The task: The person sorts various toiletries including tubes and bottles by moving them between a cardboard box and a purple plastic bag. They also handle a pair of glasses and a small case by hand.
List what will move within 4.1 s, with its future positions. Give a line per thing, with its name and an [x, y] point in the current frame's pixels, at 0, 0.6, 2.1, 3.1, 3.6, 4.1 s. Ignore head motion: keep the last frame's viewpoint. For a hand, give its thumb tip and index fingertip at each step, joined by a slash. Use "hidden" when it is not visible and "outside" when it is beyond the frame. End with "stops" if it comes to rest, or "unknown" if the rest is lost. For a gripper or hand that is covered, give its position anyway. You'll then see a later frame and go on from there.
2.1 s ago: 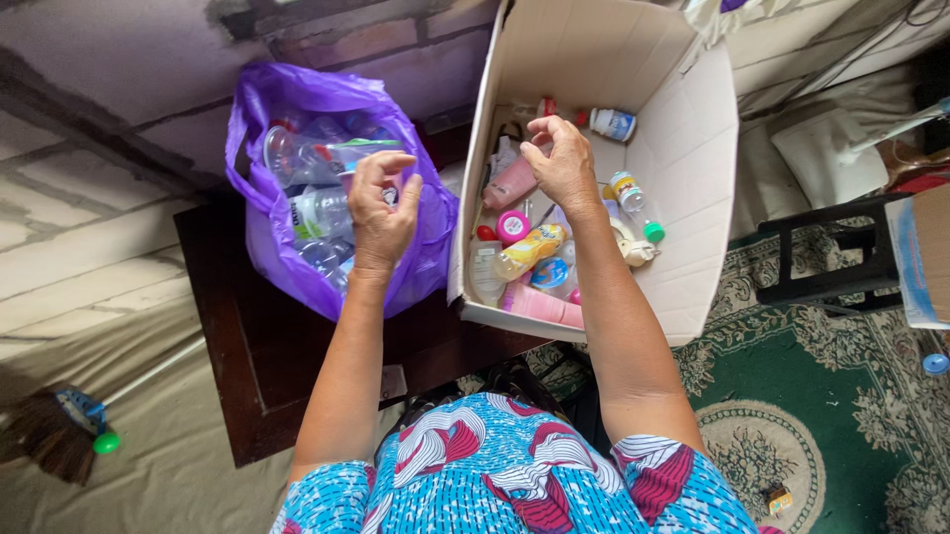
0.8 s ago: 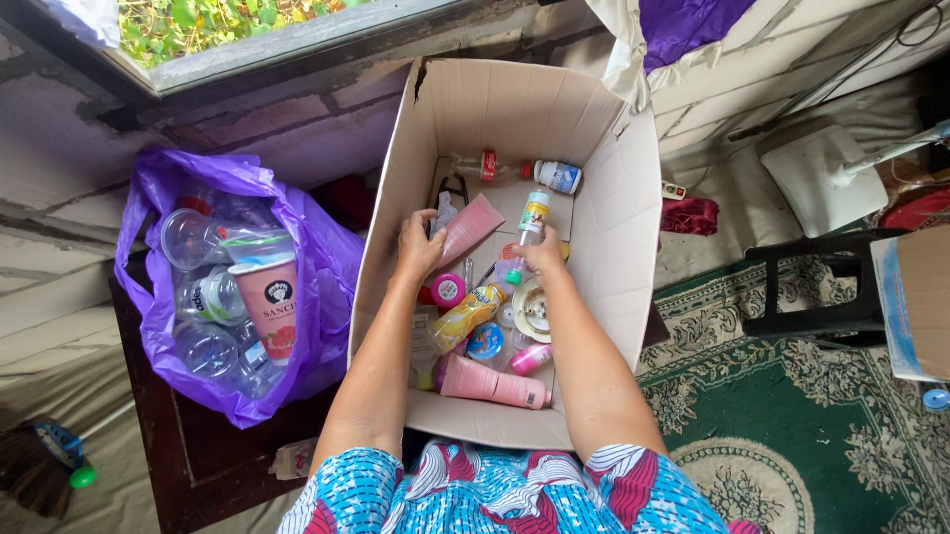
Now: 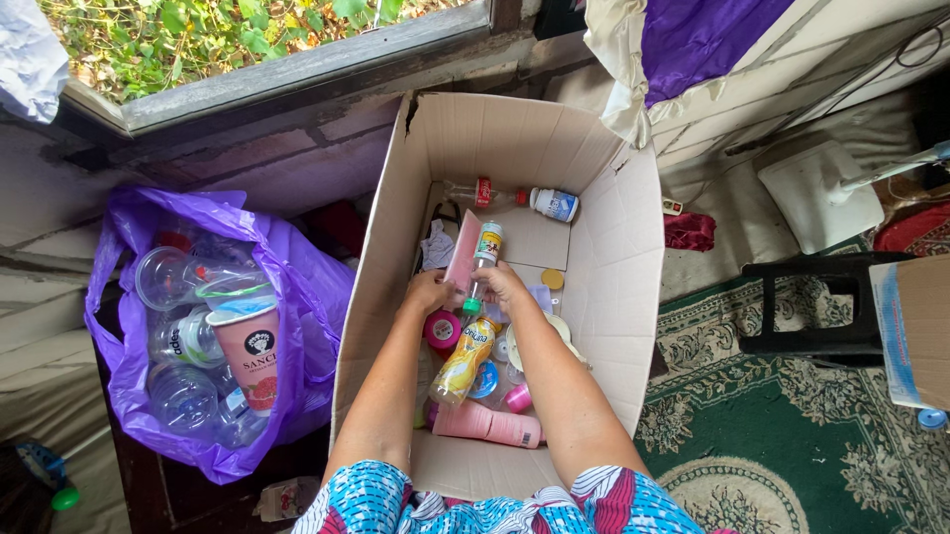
clear bottle with green cap: [482, 264] [486, 253] [116, 284] [143, 345] stops
pale pink tube: [462, 255] [467, 242] [149, 304] [176, 310] stops
purple plastic bag: [215, 332] [215, 332] [198, 316] [160, 333] [141, 325] [174, 322]
left hand: [453, 284]/[444, 274] [454, 274]/[451, 256] [105, 393]/[96, 354] [83, 391]/[10, 361] [75, 393]/outside [90, 376]/outside
right hand: [472, 274]/[477, 264] [475, 261]/[480, 250] [139, 340]/[156, 282] [217, 290]/[222, 253] [238, 255]/[207, 247] [279, 266]/[275, 237]

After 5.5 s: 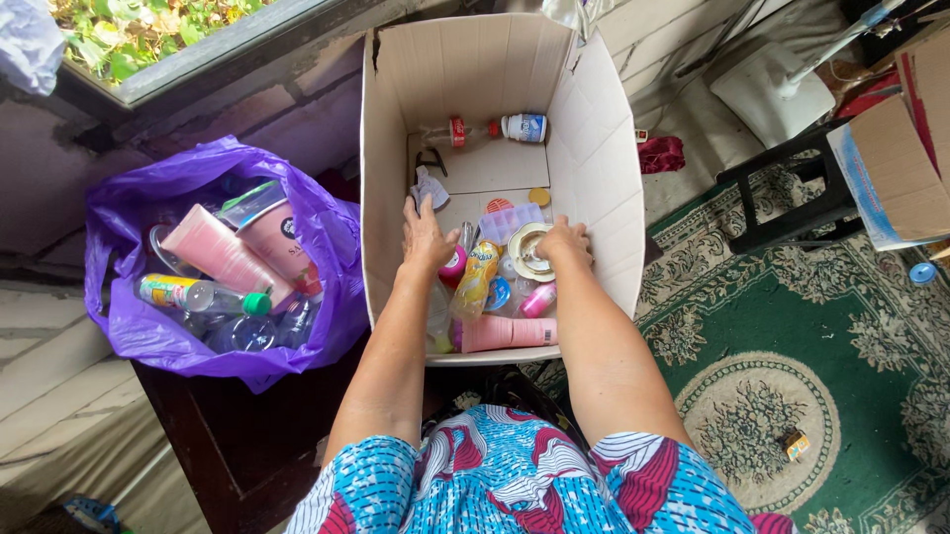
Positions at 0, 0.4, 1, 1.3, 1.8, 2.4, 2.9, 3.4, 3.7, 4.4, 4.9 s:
cream round lamp socket with plug: [534, 251] [530, 244] [485, 200] [478, 197] [478, 202] [469, 199] [469, 204] [454, 192] stops
bright pink jar: [453, 263] [453, 263] [453, 263] [453, 263] [453, 263] [453, 263] [453, 263] [457, 268] [455, 270] [416, 182] [236, 207]
yellow-label juice bottle: [475, 280] [475, 280] [475, 280] [475, 280] [475, 280] [475, 280] [475, 280] [475, 280] [480, 298] [459, 187] [278, 182]
left hand: [457, 235]/[425, 194] [473, 267]/[435, 227] [434, 248]/[436, 241] [441, 219]/[435, 214] [462, 217]/[457, 212] [450, 217]/[442, 211] [454, 226]/[435, 205] [461, 259]/[439, 228] [458, 276]/[445, 253] [413, 183]/[400, 169] [240, 208]/[221, 186]
right hand: [536, 254]/[562, 220] [527, 260]/[556, 232] [515, 181]/[519, 190] [496, 170]/[502, 182] [493, 177]/[503, 185] [487, 167]/[495, 185] [497, 175]/[493, 193] [506, 217]/[516, 218] [481, 266]/[487, 277] [462, 149]/[452, 152] [282, 133]/[280, 124]

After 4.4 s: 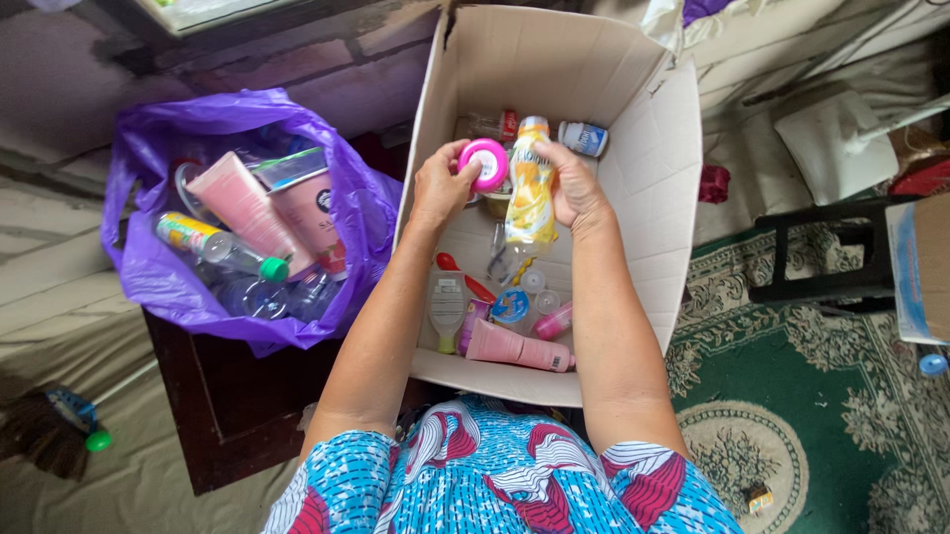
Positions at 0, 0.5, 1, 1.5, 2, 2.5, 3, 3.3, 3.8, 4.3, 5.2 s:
bright pink jar: [482, 165] [329, 150] [223, 220] [221, 230] [228, 227] [238, 225] [220, 215] [234, 209] [269, 196] [268, 202] [249, 213]
lilac jar lid: hidden hidden [187, 203] [177, 218] [198, 209] [218, 210] [216, 209] [229, 204] [263, 189] [244, 190] [219, 197]
yellow-label juice bottle: [530, 184] [375, 139] [262, 177] [183, 187] stops
left hand: [477, 164]/[465, 145] [311, 156]/[294, 128] [206, 240]/[171, 215] [202, 250]/[180, 235] [240, 261]/[167, 223] [243, 253]/[186, 211] [177, 250]/[162, 197] [187, 222]/[179, 187] [210, 192]/[224, 174] [200, 193]/[238, 185] [172, 205]/[216, 186]
right hand: [537, 143]/[524, 143] [375, 91]/[371, 79] [236, 151]/[255, 105] [219, 181]/[237, 200] [216, 198]/[217, 188] [216, 212]/[234, 205] [197, 202]/[209, 193] [209, 193]/[219, 201] [251, 154]/[257, 168] [243, 201]/[240, 165] [234, 221]/[201, 167]

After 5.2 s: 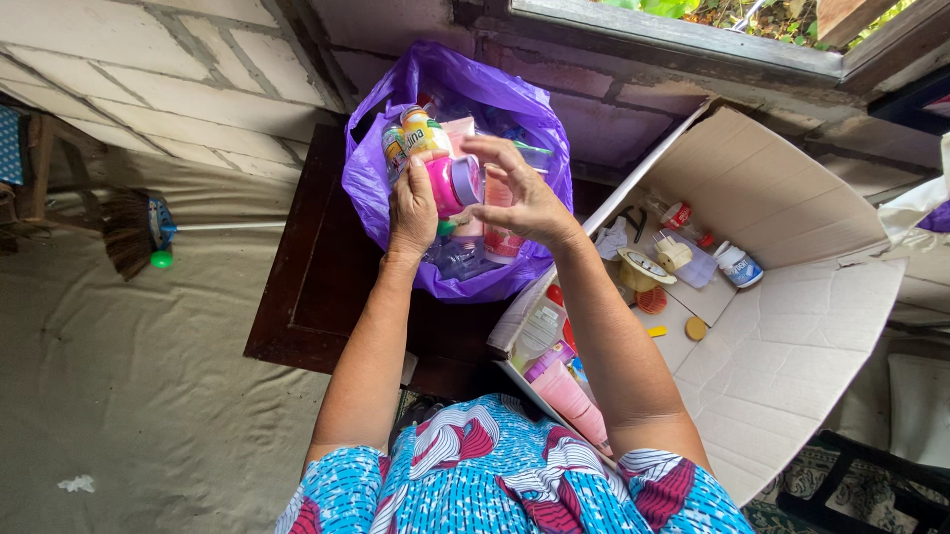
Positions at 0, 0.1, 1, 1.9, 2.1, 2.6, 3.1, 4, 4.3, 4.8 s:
bright pink jar: [442, 185] [442, 186] [432, 184] [436, 179] [434, 183] [413, 190] [415, 204] [433, 198] [441, 194] [451, 196]
lilac jar lid: [466, 181] [465, 182] [475, 174] [458, 172] [459, 180] [434, 187] [435, 207] [484, 199] [494, 213] [506, 202]
left hand: [414, 157]/[445, 157] [413, 157]/[445, 158] [385, 155]/[428, 147] [439, 191]/[425, 150] [441, 200]/[428, 160] [417, 209]/[406, 171] [390, 173]/[426, 168] [394, 162]/[439, 165] [401, 158]/[445, 161] [414, 163]/[457, 167]
right hand: [467, 207]/[466, 149] [463, 196]/[471, 142] [480, 201]/[484, 140] [459, 187]/[469, 142] [461, 169]/[468, 172] [433, 187]/[437, 162] [436, 234]/[430, 181] [485, 206]/[489, 171] [462, 217]/[474, 175] [472, 206]/[476, 188]

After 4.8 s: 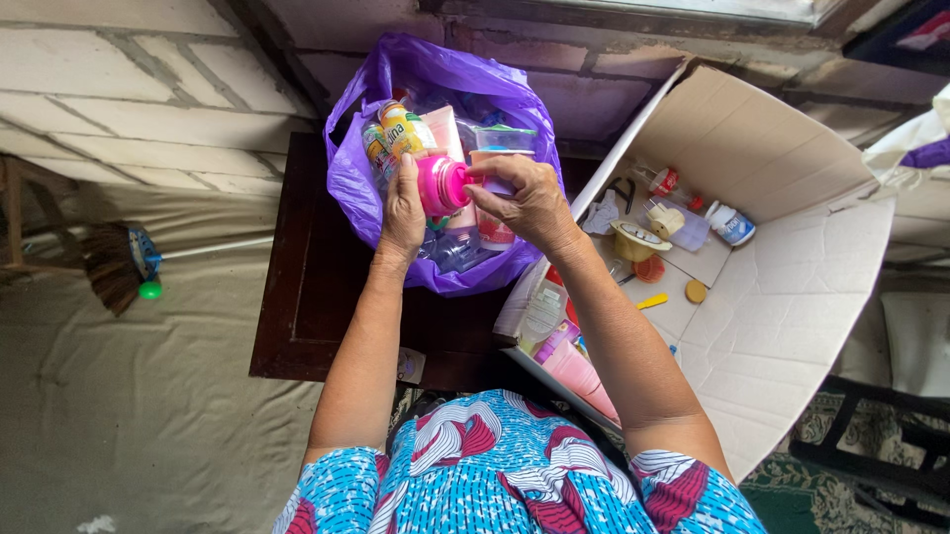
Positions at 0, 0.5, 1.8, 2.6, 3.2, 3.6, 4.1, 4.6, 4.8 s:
bright pink jar: [441, 185] [439, 193] [418, 193] [417, 195] [421, 187] [409, 183] [405, 177] [382, 208] [382, 208]
lilac jar lid: [497, 184] hidden hidden [430, 189] [446, 182] [435, 182] hidden hidden hidden
left hand: [400, 156]/[443, 157] [397, 168]/[438, 166] [375, 169]/[418, 163] [384, 168]/[428, 168] [413, 188]/[409, 157] [407, 200]/[396, 154] [383, 204]/[340, 168] [352, 190]/[352, 178] [354, 190]/[353, 178]
right hand: [464, 192]/[466, 173] [464, 183]/[467, 168] [439, 185]/[439, 172] [436, 193]/[422, 143] [442, 161]/[438, 179] [431, 168]/[424, 189] [415, 179]/[435, 150] [538, 155]/[578, 125] [549, 153]/[558, 150]

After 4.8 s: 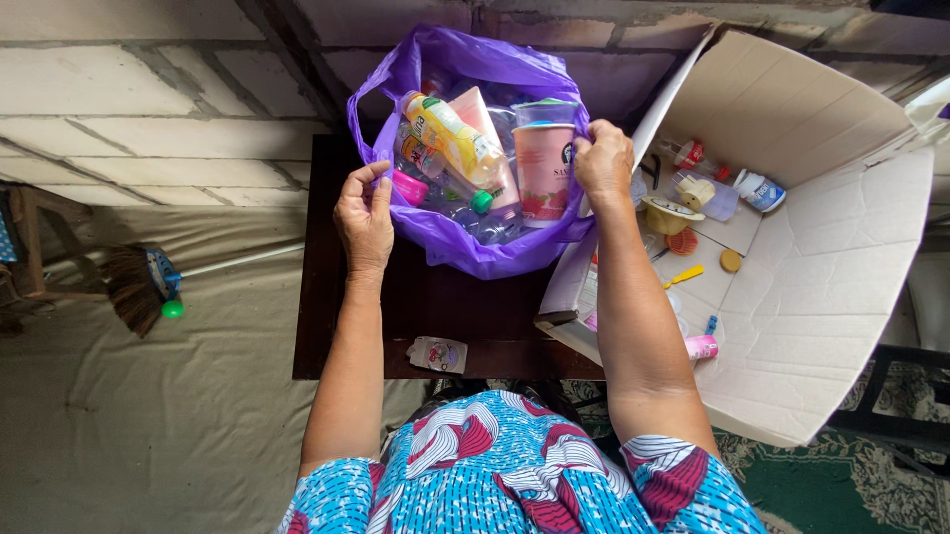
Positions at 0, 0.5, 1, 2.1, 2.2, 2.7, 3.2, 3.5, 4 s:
clear cola bottle with red label: [689, 154] [689, 154] [689, 154] [689, 154] [689, 154] [689, 154] [698, 165] stops
white bottle with blue label: [758, 190] [758, 190] [758, 190] [758, 190] [758, 190] [758, 190] [757, 202] [750, 203] [730, 198]
left hand: [388, 178]/[386, 167] [404, 172]/[348, 132] [535, 175]/[534, 139] [696, 211]/[710, 172] [692, 209]/[701, 172] [682, 185]/[681, 156] [685, 172]/[687, 142] [679, 183]/[677, 154] [687, 185]/[665, 169]
right hand: [577, 131]/[585, 128] [594, 117]/[601, 106] [692, 189]/[706, 177] [732, 242]/[759, 232] [729, 241]/[759, 229] [746, 222]/[786, 206] [749, 223]/[784, 203] [738, 216]/[775, 206] [731, 201]/[721, 211]

